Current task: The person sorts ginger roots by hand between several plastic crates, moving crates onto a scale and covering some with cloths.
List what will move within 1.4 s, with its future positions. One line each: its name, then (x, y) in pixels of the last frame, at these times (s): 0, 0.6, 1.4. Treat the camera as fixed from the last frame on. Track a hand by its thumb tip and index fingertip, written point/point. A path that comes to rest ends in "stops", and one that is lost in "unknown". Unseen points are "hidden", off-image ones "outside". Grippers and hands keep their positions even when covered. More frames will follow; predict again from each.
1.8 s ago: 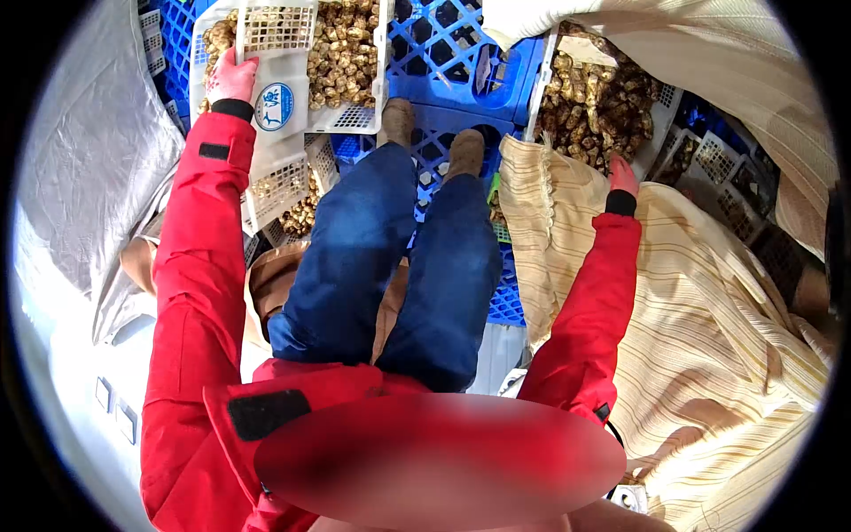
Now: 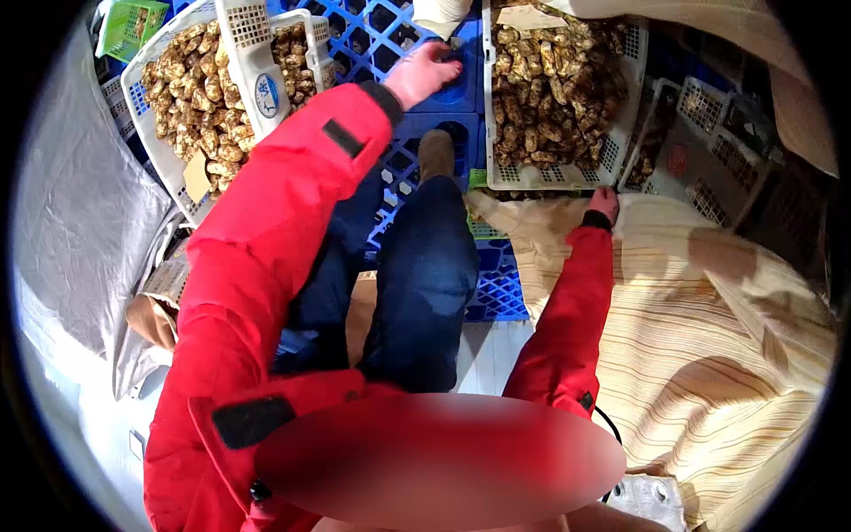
white ginger crate with a pale paper label: (558, 93) (534, 101) (462, 139)
left hand: (451, 63)/(444, 47) (472, 118)/(468, 113) (404, 241)/(392, 233)
right hand: (604, 194)/(614, 197) (609, 130)/(632, 136) (586, 120)/(591, 105)

